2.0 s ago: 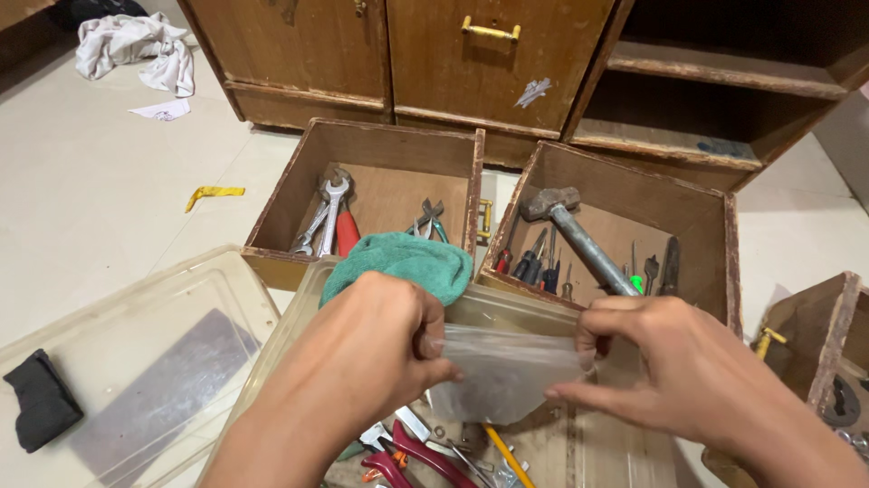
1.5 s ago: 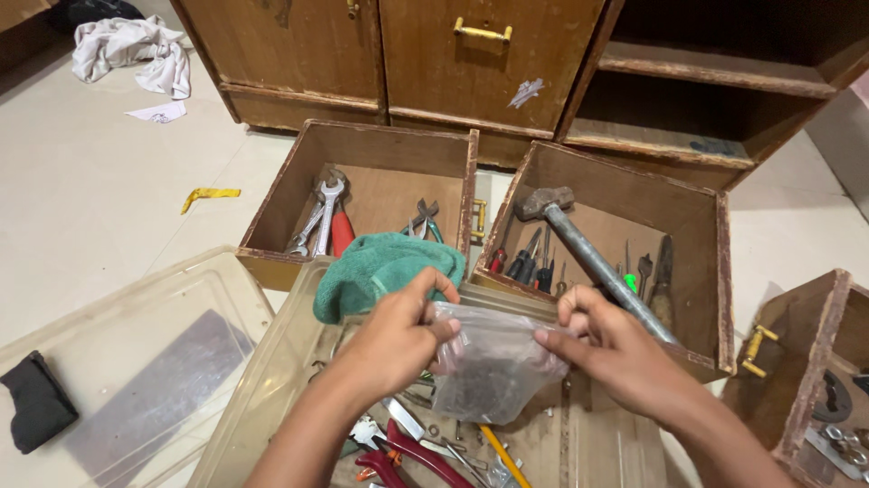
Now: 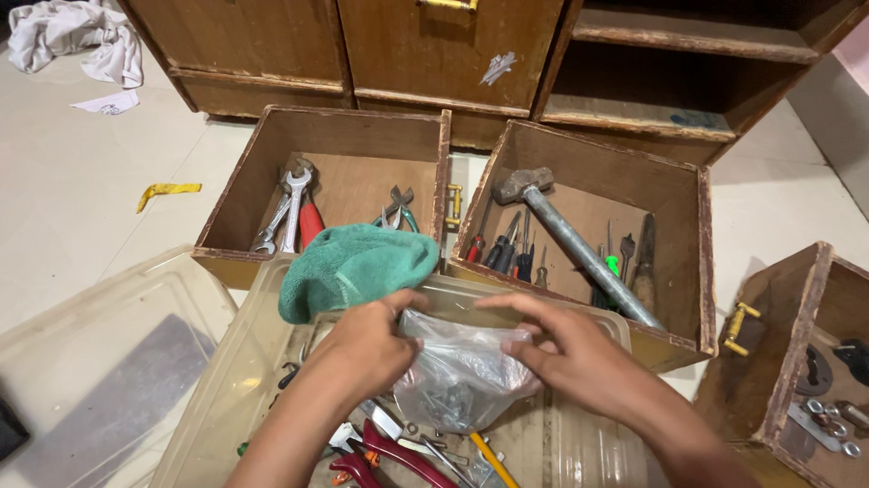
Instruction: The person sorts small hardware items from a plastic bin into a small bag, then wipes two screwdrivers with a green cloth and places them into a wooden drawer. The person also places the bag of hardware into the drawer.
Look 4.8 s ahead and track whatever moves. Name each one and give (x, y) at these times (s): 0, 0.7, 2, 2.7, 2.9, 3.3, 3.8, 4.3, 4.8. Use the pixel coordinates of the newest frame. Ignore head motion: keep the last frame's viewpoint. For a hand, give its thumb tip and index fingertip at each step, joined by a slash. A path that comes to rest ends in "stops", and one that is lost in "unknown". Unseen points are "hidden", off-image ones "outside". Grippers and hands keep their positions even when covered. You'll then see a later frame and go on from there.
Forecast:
small clear plastic bag of hardware: (462, 374) (468, 379) (466, 379) (480, 366) (479, 364) (483, 378) (484, 379) (492, 376) (485, 378)
left hand: (418, 341)/(422, 300) (405, 352)/(443, 336) (451, 330)/(466, 344) (466, 329)/(463, 312) (467, 313)/(477, 314) (490, 342)/(494, 337) (490, 360)/(490, 332) (482, 355)/(473, 333) (475, 357)/(471, 330)
right hand: (506, 351)/(483, 307) (535, 370)/(506, 345) (512, 355)/(521, 365) (507, 325)/(492, 310) (502, 335)/(485, 308) (499, 363)/(473, 319) (500, 340)/(488, 324) (498, 324)/(489, 318) (493, 353)/(485, 344)

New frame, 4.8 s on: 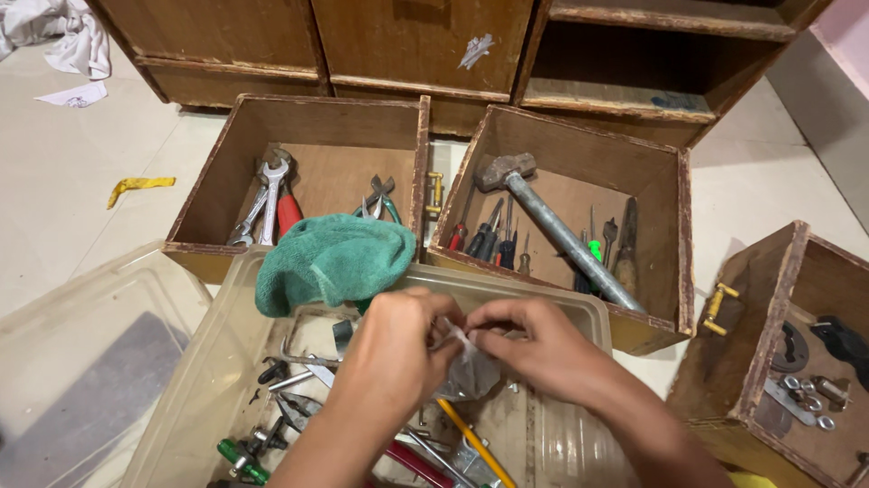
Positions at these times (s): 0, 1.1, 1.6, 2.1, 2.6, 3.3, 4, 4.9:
small clear plastic bag of hardware: (470, 369) (456, 368) (462, 367) (456, 365) (465, 366) (470, 358) (477, 367) (476, 346)
left hand: (458, 348)/(453, 320) (447, 342)/(451, 351) (449, 331)/(449, 339) (441, 329)/(434, 334) (427, 334)/(426, 320) (443, 381)/(437, 320) (445, 358)/(448, 343) (464, 313)/(462, 326)
right hand: (478, 343)/(470, 334) (484, 358)/(470, 335) (474, 355)/(469, 337) (488, 377)/(481, 374) (479, 346)/(478, 337) (479, 373)/(473, 319) (502, 355)/(482, 337) (489, 319)/(480, 301)

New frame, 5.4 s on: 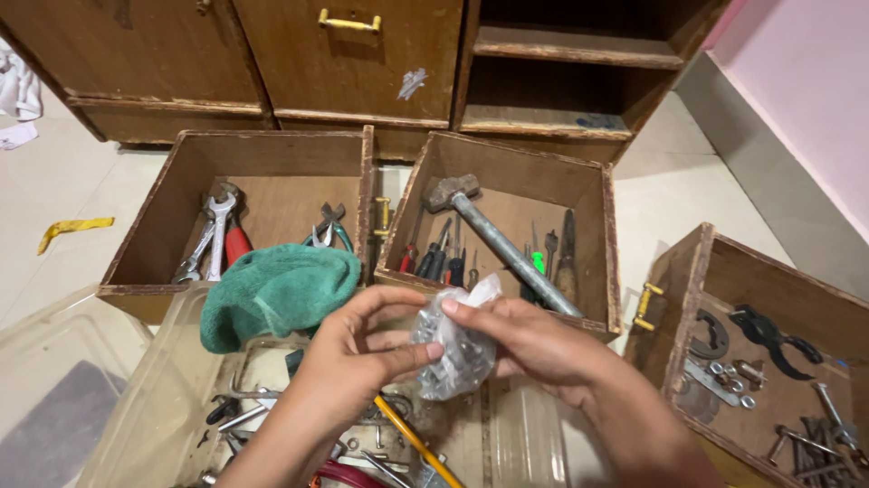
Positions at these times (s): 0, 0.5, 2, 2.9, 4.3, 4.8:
small clear plastic bag of hardware: (455, 344) (652, 307) (533, 209) hidden (467, 211) (467, 211)
screwdriver with green handle and yellow shaft: (384, 408) (384, 408) (384, 408) (384, 408) (318, 388) (308, 385)
left hand: (432, 352)/(428, 301) (619, 322)/(610, 292) (523, 155)/(509, 185) (490, 156)/(518, 203) (302, 350)/(293, 402) (285, 343)/(274, 387)
right hand: (449, 308)/(446, 342) (656, 279)/(628, 283) (561, 164)/(524, 189) (510, 148)/(467, 189) (338, 423)/(342, 400) (355, 362)/(300, 326)

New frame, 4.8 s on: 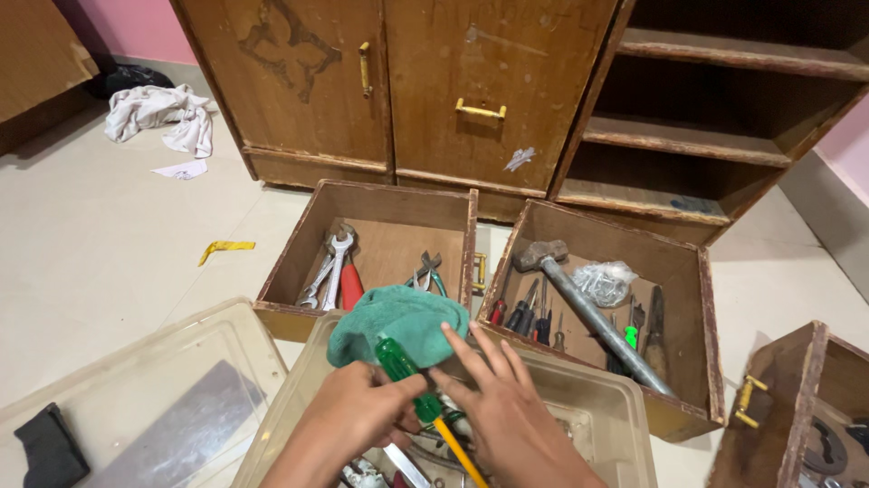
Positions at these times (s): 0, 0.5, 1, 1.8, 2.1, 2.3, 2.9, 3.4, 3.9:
green cloth: (398, 325) (464, 339) (459, 335) (467, 342) (466, 359) (462, 351) (457, 352) (457, 346) (462, 360)
screwdriver with green handle and yellow shaft: (436, 419) (454, 403) (469, 399) (472, 398) (473, 400) (492, 403) (458, 408) (448, 373) (453, 413)
left hand: (422, 377)/(405, 415) (447, 372)/(450, 370) (454, 387)/(463, 350) (458, 382)/(465, 338) (454, 384)/(463, 336) (468, 400)/(474, 324) (418, 338)/(441, 346) (421, 345)/(437, 335) (418, 334)/(426, 341)
right hand: (477, 406)/(434, 364) (500, 349)/(514, 335) (471, 381)/(458, 351) (477, 374)/(476, 362) (474, 375)/(475, 357) (487, 356)/(488, 333) (470, 425)/(452, 395) (450, 398)/(437, 349) (489, 419)/(451, 396)

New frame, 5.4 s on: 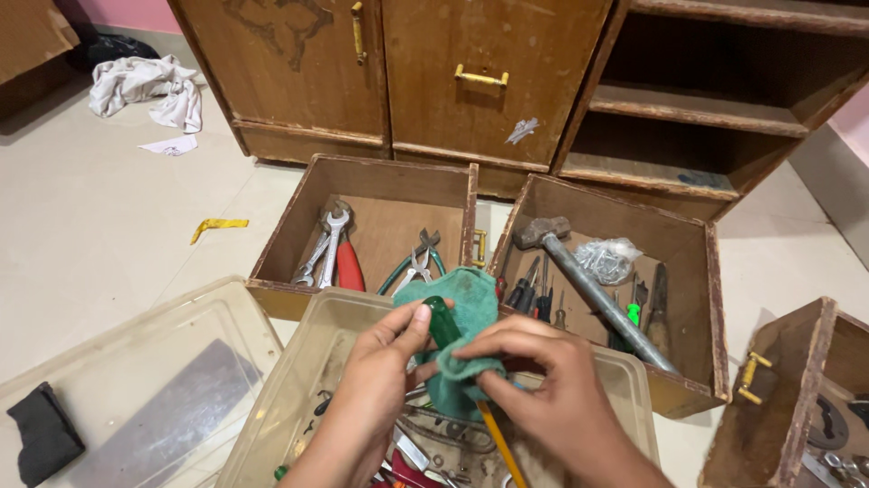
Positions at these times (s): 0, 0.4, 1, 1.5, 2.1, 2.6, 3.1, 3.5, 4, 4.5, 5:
green cloth: (458, 339) (460, 328) (460, 332) (457, 312) (489, 355) (460, 372) (457, 373) (454, 388) (446, 397) (435, 405) (438, 396)
left hand: (424, 307)/(452, 307) (423, 308)/(447, 303) (428, 318)/(432, 307) (474, 357)/(469, 318) (460, 330)/(452, 324) (432, 314)/(429, 319) (433, 314)/(438, 317) (440, 320)/(446, 316) (449, 328)/(450, 321) (444, 335)/(459, 322) (439, 326)/(440, 316)
right hand: (490, 378)/(465, 355) (488, 338)/(475, 308) (474, 390)/(457, 366) (451, 349)/(435, 314) (530, 316)/(503, 310) (445, 368)/(482, 352) (460, 365)/(476, 336) (453, 366)/(465, 335) (448, 373)/(458, 334) (474, 372)/(453, 337) (454, 365)/(450, 365)

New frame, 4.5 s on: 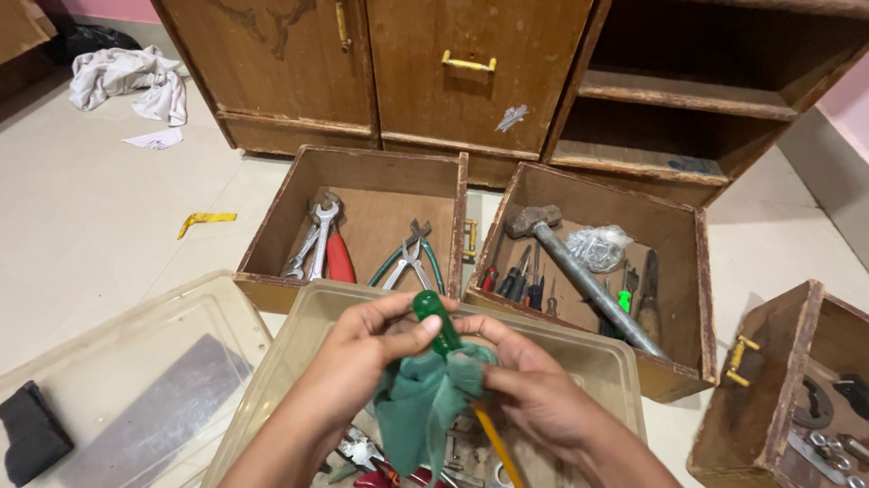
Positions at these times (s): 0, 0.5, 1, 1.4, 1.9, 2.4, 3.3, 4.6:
green cloth: (425, 397) (429, 389) (431, 393) (433, 392) (431, 385) (435, 394) (441, 382) (453, 419)
screwdriver with green handle and yellow shaft: (463, 378) (452, 377) (446, 384) (448, 388) (448, 378) (445, 384) (440, 374) (451, 345)
left hand: (433, 327)/(449, 314) (429, 318)/(431, 308) (442, 331)/(431, 331) (438, 336)/(430, 328) (426, 338)/(418, 313) (437, 343)/(425, 318) (426, 340)/(412, 311) (442, 322)/(438, 306)
right hand: (465, 364)/(443, 329) (445, 357)/(441, 357) (436, 373)/(422, 357) (446, 379)/(429, 366) (445, 362)/(454, 358) (442, 389)/(457, 367) (463, 350)/(465, 341) (442, 362)/(446, 358)

